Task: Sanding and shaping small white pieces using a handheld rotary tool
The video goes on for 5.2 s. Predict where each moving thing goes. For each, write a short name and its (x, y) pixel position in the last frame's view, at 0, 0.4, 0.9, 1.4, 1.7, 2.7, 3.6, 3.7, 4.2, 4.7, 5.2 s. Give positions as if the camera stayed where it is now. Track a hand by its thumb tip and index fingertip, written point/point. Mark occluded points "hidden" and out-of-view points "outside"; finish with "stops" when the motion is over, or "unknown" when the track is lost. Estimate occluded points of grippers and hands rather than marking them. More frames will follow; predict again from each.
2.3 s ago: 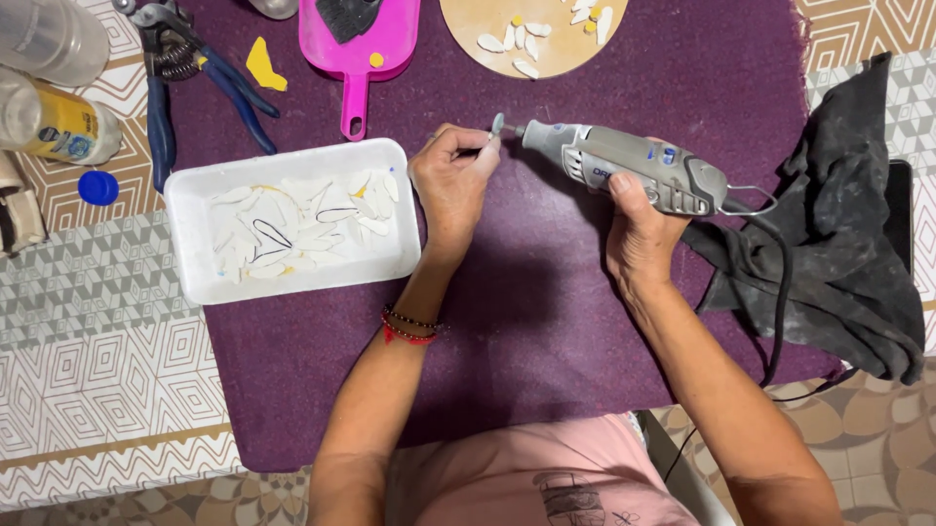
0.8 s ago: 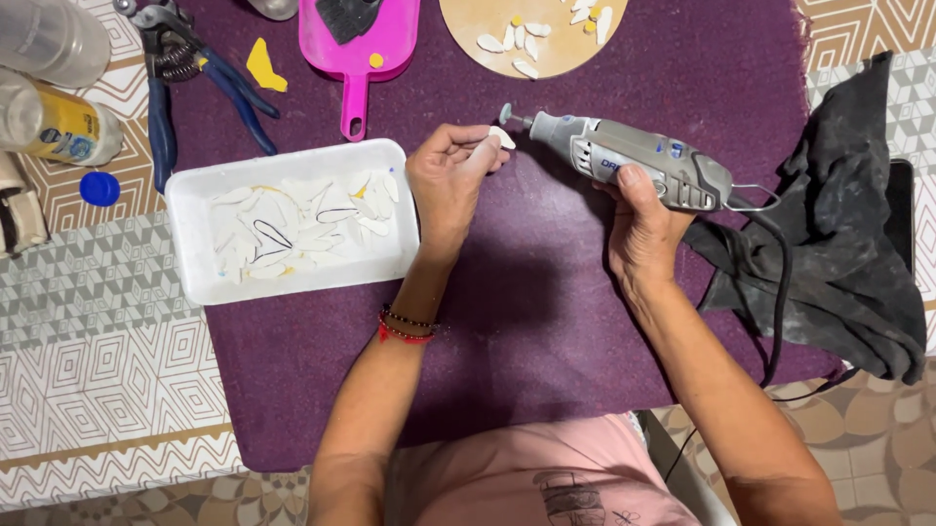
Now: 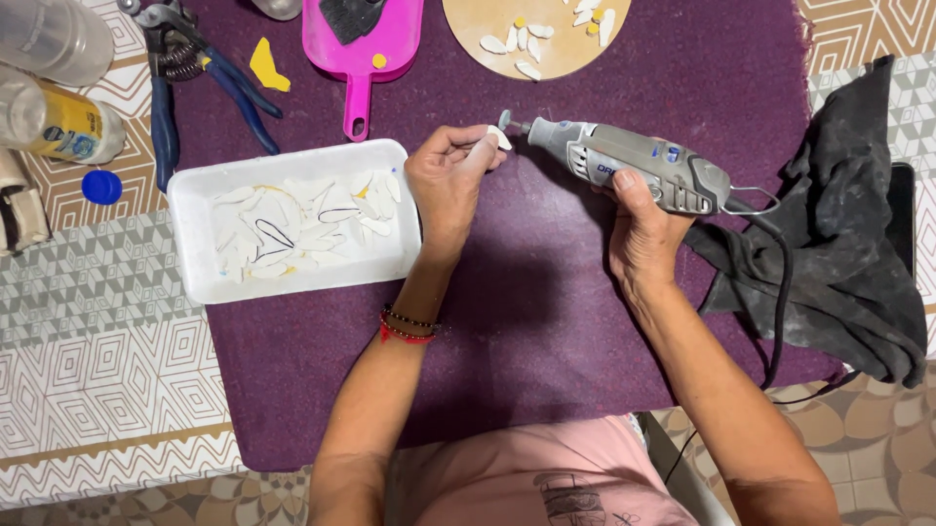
small white petal-shaped piece: (499, 137) (496, 135) (491, 132) stops
left hand: (494, 139)/(488, 130) (491, 139)/(486, 129) (487, 137)/(480, 126) (483, 134)/(476, 123) (479, 133)/(471, 121) (478, 129)/(469, 118) (479, 131)/(471, 121) (478, 131)/(471, 121) (477, 131)/(470, 120) (492, 130)/(481, 112) (492, 133)/(476, 108)

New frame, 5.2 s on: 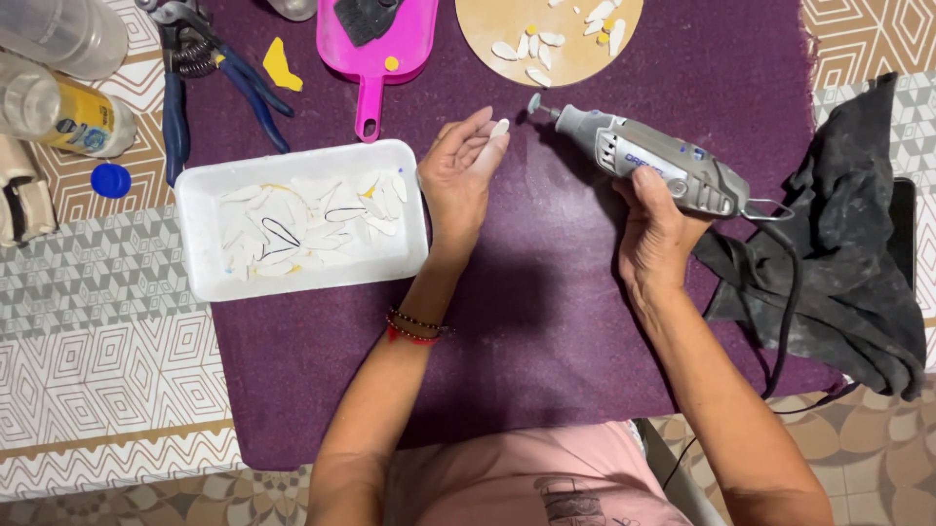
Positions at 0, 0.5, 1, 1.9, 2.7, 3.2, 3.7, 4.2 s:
left hand: (504, 136)/(488, 111) (513, 143)/(509, 137) (510, 145)/(508, 139) (507, 145)/(505, 140) (507, 146)/(503, 141) (505, 135)/(499, 126) stops
right hand: (632, 169)/(673, 155) (664, 166)/(697, 160) (628, 167)/(668, 156) (629, 167)/(673, 157) (621, 168)/(667, 155) (646, 161)/(690, 159) (663, 157)/(698, 159) (640, 172)/(675, 163)

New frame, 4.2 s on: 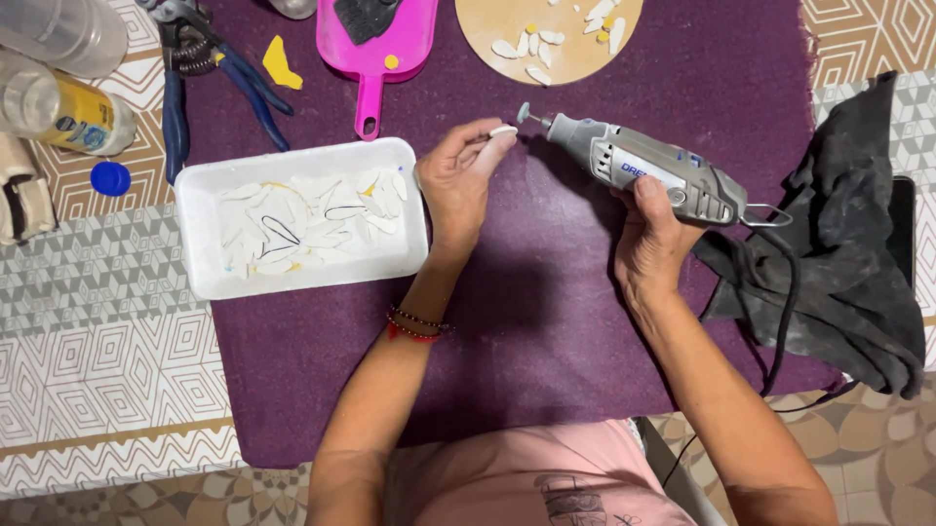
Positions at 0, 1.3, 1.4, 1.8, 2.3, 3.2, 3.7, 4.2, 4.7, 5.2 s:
left hand: (511, 138)/(497, 120) (508, 140)/(496, 141) (510, 138)/(498, 139) (509, 138)/(496, 138) (508, 137)/(499, 137) (507, 139)/(476, 119) stops

